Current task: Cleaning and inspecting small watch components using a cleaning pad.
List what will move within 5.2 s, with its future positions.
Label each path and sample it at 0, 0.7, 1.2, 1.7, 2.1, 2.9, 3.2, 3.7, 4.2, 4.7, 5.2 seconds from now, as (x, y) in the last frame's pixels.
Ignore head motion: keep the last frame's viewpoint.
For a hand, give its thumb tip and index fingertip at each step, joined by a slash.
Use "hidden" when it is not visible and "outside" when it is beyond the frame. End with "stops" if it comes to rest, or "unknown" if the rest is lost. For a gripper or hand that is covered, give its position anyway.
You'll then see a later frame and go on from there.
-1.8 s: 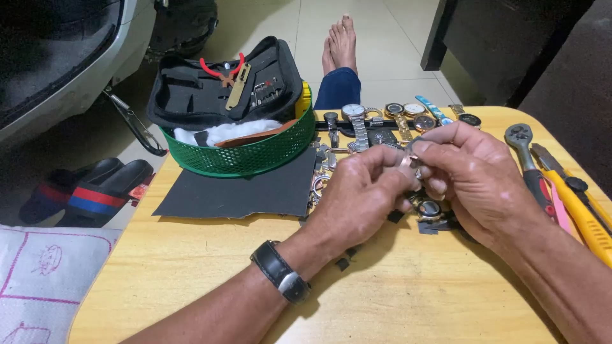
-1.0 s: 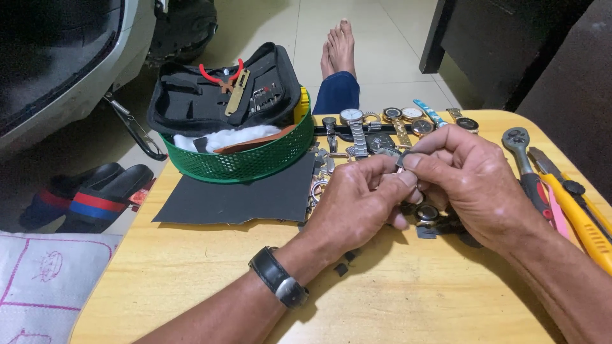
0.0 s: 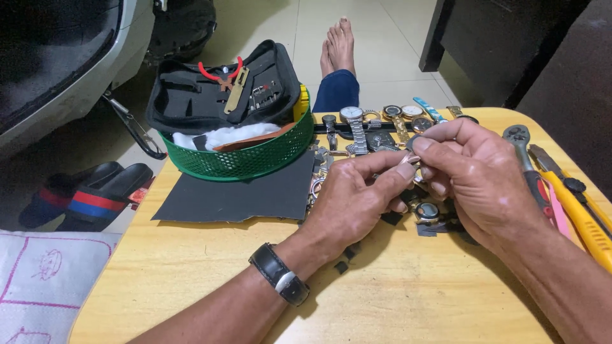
small dark abrasive pad: (412, 143) (416, 158) (423, 151) (418, 155) (420, 149) (412, 153) (410, 156) (409, 158) (411, 157) (413, 157) (408, 158)
rose-gold watch case: (412, 161) (417, 172) (411, 165) (417, 171) (417, 167) (413, 168) (415, 171) (416, 175) (415, 172) (415, 173) (419, 176)
left hand: (409, 176)/(419, 163) (413, 183)/(416, 186) (406, 170)/(411, 172) (409, 178)/(410, 182) (410, 175)/(413, 179) (407, 177)/(410, 181) (411, 182)/(408, 188) stops
right hand: (425, 144)/(423, 137) (428, 159)/(426, 151) (440, 148)/(434, 142) (429, 158)/(427, 151) (431, 149)/(428, 146) (423, 159)/(422, 151) (426, 161)/(418, 152) stops

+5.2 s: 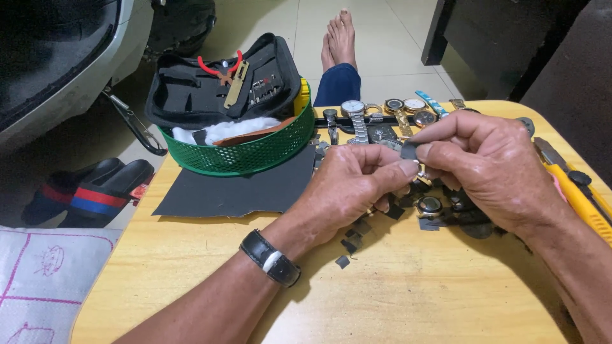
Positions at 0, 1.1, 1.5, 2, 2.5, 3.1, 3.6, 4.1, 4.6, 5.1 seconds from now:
small dark abrasive pad: (409, 151) (408, 151) (408, 156) (416, 157) (408, 161) (414, 156) (406, 158) (422, 153) (418, 141) (418, 148)
rose-gold watch case: (420, 168) (420, 168) (423, 174) (424, 173) (422, 172) (420, 171) (417, 165) (413, 158) (410, 155) (406, 155)
left hand: (412, 175)/(408, 181) (413, 175)/(407, 181) (416, 178)/(405, 191) (414, 177)/(408, 181) (417, 184)/(404, 194) (411, 176)/(404, 178) (415, 181)/(406, 186) (409, 172)/(407, 172) (412, 175)/(417, 159) (404, 173)/(411, 156)
right hand: (424, 154)/(418, 146) (425, 154)/(419, 145) (423, 157)/(417, 150) (431, 159)/(423, 151) (425, 161)/(415, 153) (430, 156)/(422, 148) (423, 157)/(416, 151) (439, 153)/(429, 147) (431, 154)/(425, 137) (433, 156)/(423, 142)

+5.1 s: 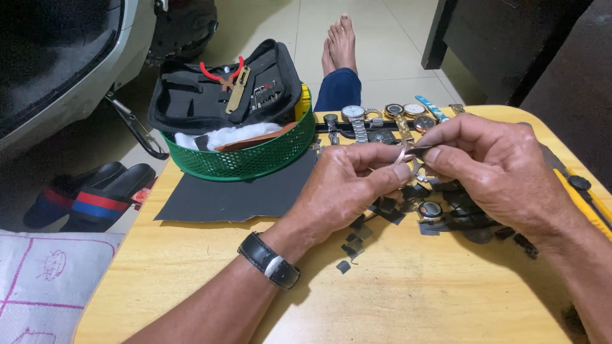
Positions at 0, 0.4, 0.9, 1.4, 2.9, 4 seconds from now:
left hand: (403, 176)/(410, 159) (406, 177)/(412, 162) (406, 180)/(412, 166) (407, 182)/(415, 173) (406, 184)/(413, 173) (409, 179)/(415, 166)
right hand: (432, 159)/(423, 145) (433, 158)/(423, 148) (434, 159)/(423, 150) (431, 162)/(418, 155) (431, 162)/(419, 158) (436, 157)/(423, 153)

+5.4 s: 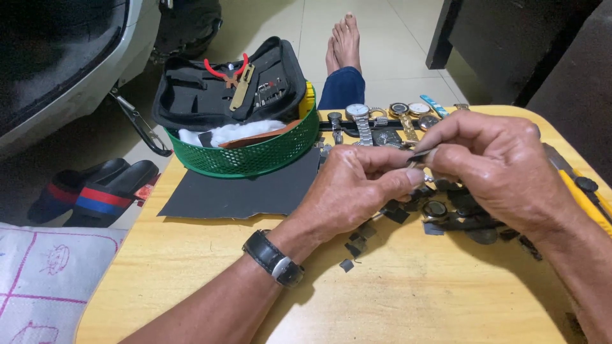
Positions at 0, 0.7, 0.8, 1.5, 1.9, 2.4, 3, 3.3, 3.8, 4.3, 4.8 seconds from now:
small dark abrasive pad: (420, 157) (426, 154) (442, 129) (420, 152) (415, 153) (416, 157) (419, 158) (424, 148) (423, 157) (414, 160) (455, 139)
rose-gold watch case: (412, 163) (417, 160) (420, 155) (414, 154) (411, 151) (411, 153) (413, 156) (410, 153) (412, 154) (417, 156) (408, 146)
left hand: (416, 181)/(421, 172) (419, 180)/(423, 171) (419, 180)/(423, 165) (416, 180)/(415, 166) (415, 177)/(422, 166) (416, 179)/(425, 168) (416, 183)/(424, 169) (418, 182)/(423, 164) (418, 183)/(423, 166) (422, 187)/(425, 179) (415, 175)/(420, 149)
right hand: (435, 157)/(422, 149) (443, 149)/(428, 149) (459, 135)/(447, 130) (439, 156)/(430, 147) (431, 159)/(432, 150) (437, 161)/(431, 156) (440, 158)/(434, 156) (444, 150)/(438, 146) (443, 155)/(435, 154) (435, 157)/(429, 157) (477, 137)/(471, 134)

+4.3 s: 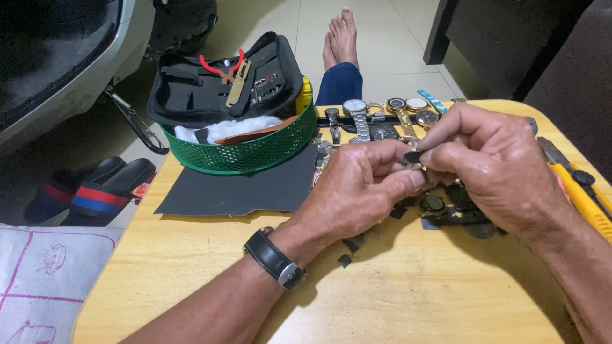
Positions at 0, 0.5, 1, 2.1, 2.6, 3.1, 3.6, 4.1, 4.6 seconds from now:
small dark abrasive pad: (412, 157) (453, 135) (431, 141) (428, 136) (414, 153) (410, 149) (421, 148) (421, 152) (421, 146)
rose-gold watch case: (415, 153) (406, 143) (402, 141) (398, 135) (402, 146) (405, 154) (404, 151) (403, 154) (401, 150)
left hand: (420, 183)/(423, 175) (413, 172)/(418, 145) (410, 172)/(414, 149) (405, 162)/(407, 148) (407, 173)/(414, 147) (409, 176)/(414, 162) (410, 176)/(414, 164) (412, 179)/(414, 171) (411, 175)/(414, 166)
right hand: (433, 154)/(427, 153) (475, 133)/(469, 130) (449, 142)/(445, 134) (448, 139)/(444, 132) (433, 157)/(429, 151) (429, 153)/(425, 145) (442, 148)/(437, 145) (441, 151)/(434, 149) (441, 146)/(436, 144)

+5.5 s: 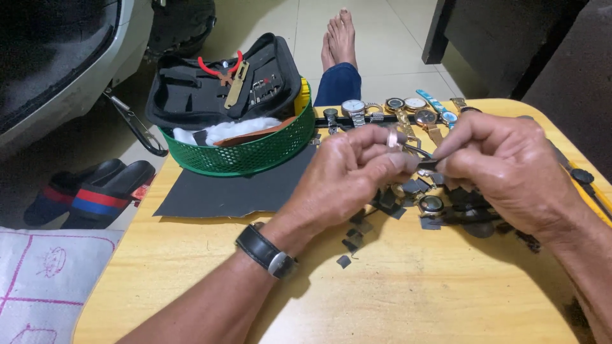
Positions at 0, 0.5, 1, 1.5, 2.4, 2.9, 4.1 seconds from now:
small dark abrasive pad: (427, 164) (407, 161) (440, 134) (422, 137) (422, 138) (421, 131) (401, 143)
rose-gold watch case: (394, 140) (409, 155) (403, 152) (408, 147) (407, 153) (411, 151) (396, 158)
left hand: (403, 165)/(405, 151) (412, 185)/(418, 175) (406, 178)/(414, 155) (405, 155)/(412, 165) (393, 150)/(406, 165) (406, 162)/(411, 178) (389, 158)/(393, 178)
right hand: (445, 163)/(442, 163) (429, 158)/(422, 159) (460, 136)/(451, 124) (438, 142)/(431, 137) (440, 141)/(435, 139) (437, 138)/(445, 119) (415, 154)/(413, 143)

